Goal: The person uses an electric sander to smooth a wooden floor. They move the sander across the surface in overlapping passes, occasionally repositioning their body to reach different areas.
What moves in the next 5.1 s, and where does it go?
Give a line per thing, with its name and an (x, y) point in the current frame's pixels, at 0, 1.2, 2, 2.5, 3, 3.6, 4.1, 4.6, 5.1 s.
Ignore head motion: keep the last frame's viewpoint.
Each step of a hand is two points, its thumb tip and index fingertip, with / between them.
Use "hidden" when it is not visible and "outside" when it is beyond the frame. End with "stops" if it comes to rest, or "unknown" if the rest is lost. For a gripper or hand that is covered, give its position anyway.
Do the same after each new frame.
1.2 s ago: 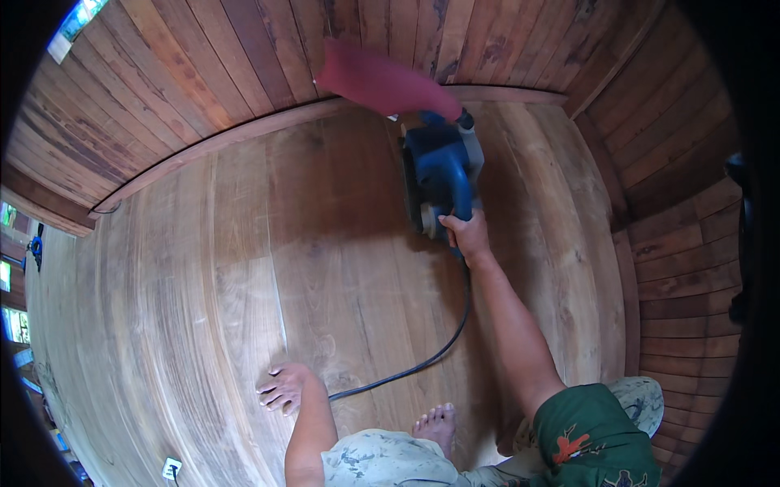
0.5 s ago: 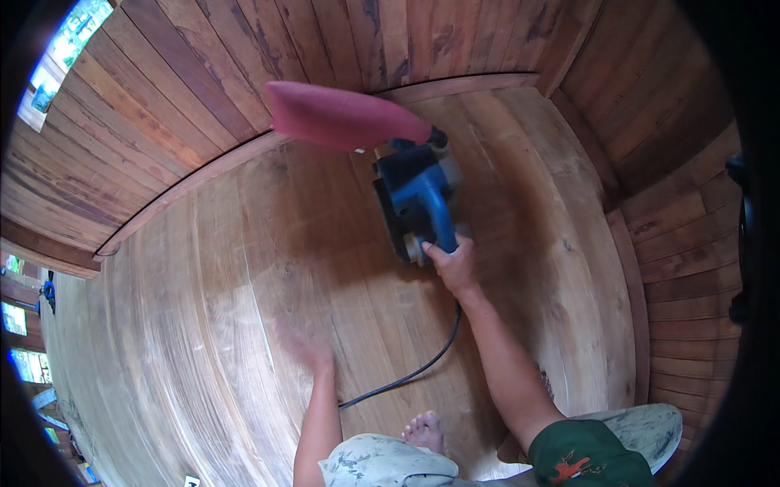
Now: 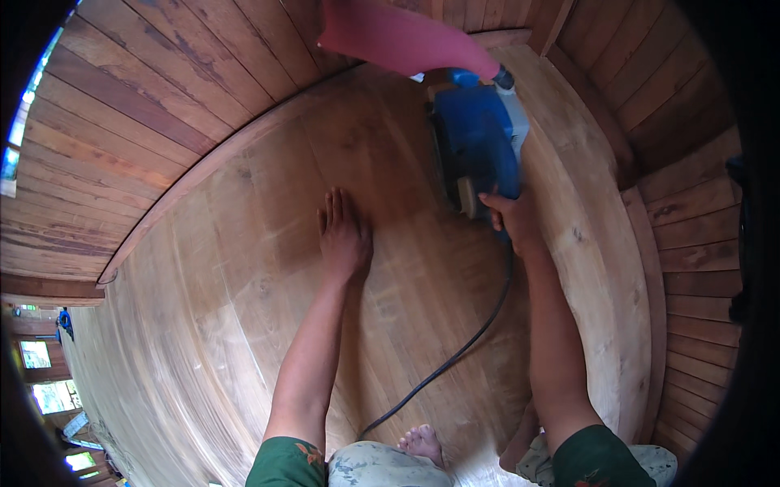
blue belt sander with pink dust bag: (475, 136) (401, 147) (307, 153) (309, 143) (310, 161) (330, 203) (363, 275) (336, 267) (298, 166)
left hand: (364, 217)/(342, 191) (260, 363)/(237, 363) stops
right hand: (481, 193)/(493, 196) (413, 212)/(424, 216) (324, 202)/(334, 208) (324, 195)/(334, 198) (328, 212)/(339, 216) (347, 266)/(358, 266) (376, 344)/(387, 343) (352, 336)/(360, 331) (313, 221)/(324, 223)

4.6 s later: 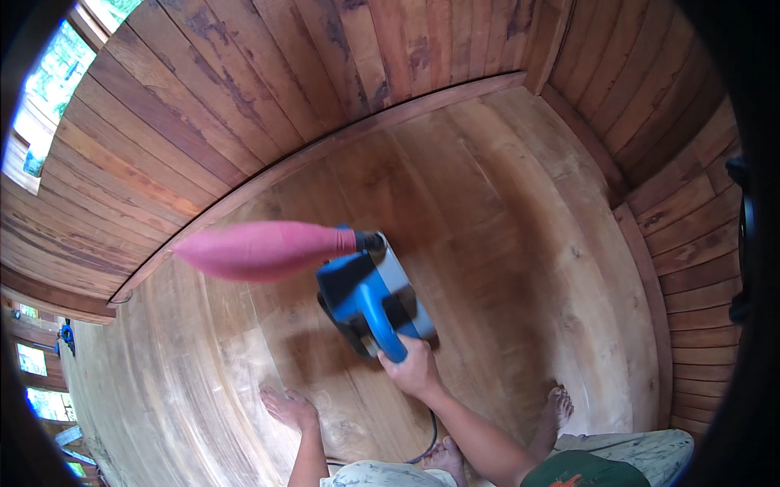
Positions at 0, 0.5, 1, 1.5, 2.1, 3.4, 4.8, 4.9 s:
blue belt sander with pink dust bag: (366, 290) (331, 201) (337, 206) (361, 254) (384, 292) (342, 193) (426, 162) (438, 176)
right hand: (381, 351)/(388, 347) (343, 250)/(352, 252) (347, 257)/(355, 257) (371, 311)/(376, 310) (394, 356)/(399, 354) (355, 242)/(362, 242) (437, 210)/(443, 214) (450, 229)/(458, 233)

